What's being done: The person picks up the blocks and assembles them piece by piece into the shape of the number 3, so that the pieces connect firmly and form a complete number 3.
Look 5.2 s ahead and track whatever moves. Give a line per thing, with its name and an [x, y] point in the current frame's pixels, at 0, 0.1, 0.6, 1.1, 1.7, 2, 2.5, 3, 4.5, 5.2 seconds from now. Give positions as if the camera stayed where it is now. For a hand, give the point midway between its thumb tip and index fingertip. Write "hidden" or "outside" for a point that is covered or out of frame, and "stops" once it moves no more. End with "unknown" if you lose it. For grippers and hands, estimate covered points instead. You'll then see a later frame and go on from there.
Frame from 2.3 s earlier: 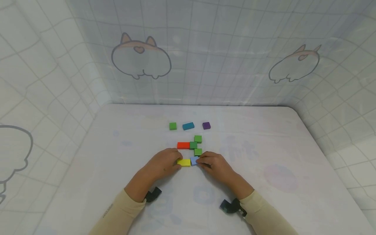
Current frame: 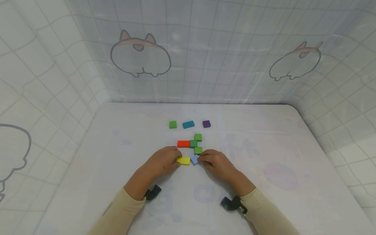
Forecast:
left hand: [175, 165] [175, 164] [176, 164] [176, 163] [176, 165] [176, 165] [177, 166] [177, 165] [177, 165] [163, 171]

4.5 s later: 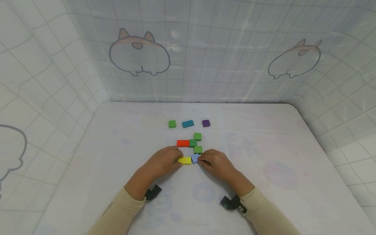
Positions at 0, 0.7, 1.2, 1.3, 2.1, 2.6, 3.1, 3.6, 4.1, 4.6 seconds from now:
lime green square block: hidden [164, 166] [166, 164] [166, 163] [169, 159] stops
left hand: [176, 164] [162, 170] [163, 169] [163, 168] [165, 164] [166, 164] [167, 164] [167, 163] stops

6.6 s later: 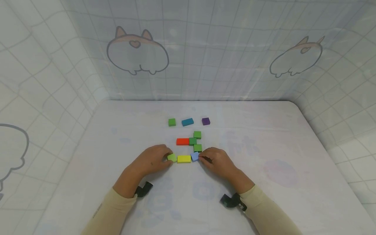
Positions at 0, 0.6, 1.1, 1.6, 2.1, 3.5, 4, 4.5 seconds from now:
left hand: [166, 161] [155, 150] [160, 137] [166, 130] [170, 128] [167, 126] stops

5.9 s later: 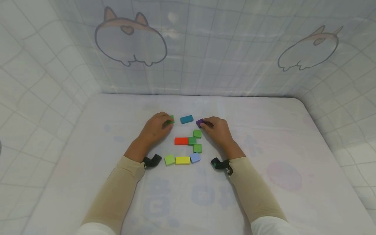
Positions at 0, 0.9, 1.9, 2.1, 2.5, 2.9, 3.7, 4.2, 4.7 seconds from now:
left hand: [167, 124] [167, 124] [167, 124] [167, 123] [168, 123] [167, 123] [168, 123] [170, 119] [178, 118]

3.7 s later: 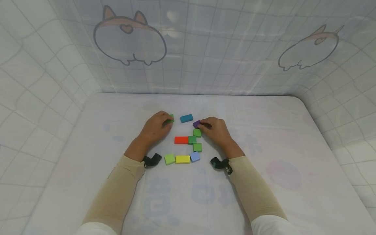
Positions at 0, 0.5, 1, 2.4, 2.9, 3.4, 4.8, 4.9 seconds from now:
left hand: [167, 123] [170, 118] [177, 118] [178, 120] stops

